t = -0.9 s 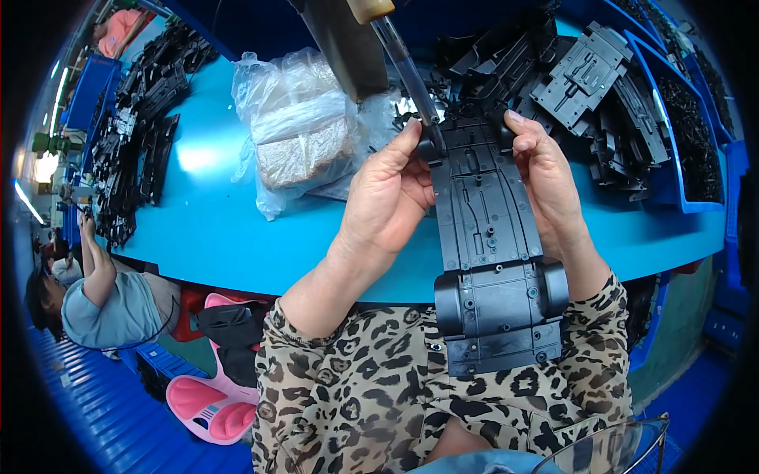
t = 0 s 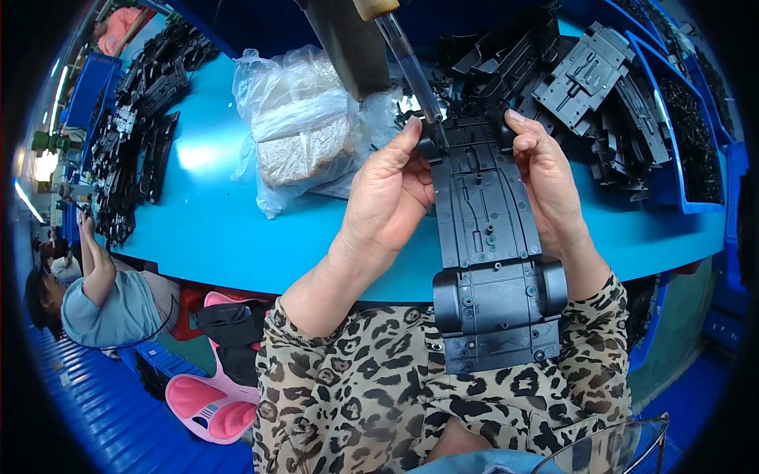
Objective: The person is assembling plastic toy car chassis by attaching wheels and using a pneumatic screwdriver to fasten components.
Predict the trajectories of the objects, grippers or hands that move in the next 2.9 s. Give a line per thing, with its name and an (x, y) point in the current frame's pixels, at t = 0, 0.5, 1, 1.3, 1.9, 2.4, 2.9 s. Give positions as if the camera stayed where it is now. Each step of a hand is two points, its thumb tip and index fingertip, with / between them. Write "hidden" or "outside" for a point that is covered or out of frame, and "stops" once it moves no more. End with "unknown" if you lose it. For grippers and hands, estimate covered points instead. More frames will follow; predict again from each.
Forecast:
left hand: (405, 122)/(436, 123) (405, 122)/(435, 125) (406, 121)/(438, 124) (405, 119)/(438, 123) (406, 119)/(434, 124) (405, 123)/(435, 126) (408, 148)/(439, 159)
right hand: (519, 115)/(526, 146) (522, 116)/(527, 148) (521, 118)/(527, 148) (520, 121)/(523, 142) (520, 120)/(518, 137) (519, 119)/(520, 144) (502, 137)/(505, 154)

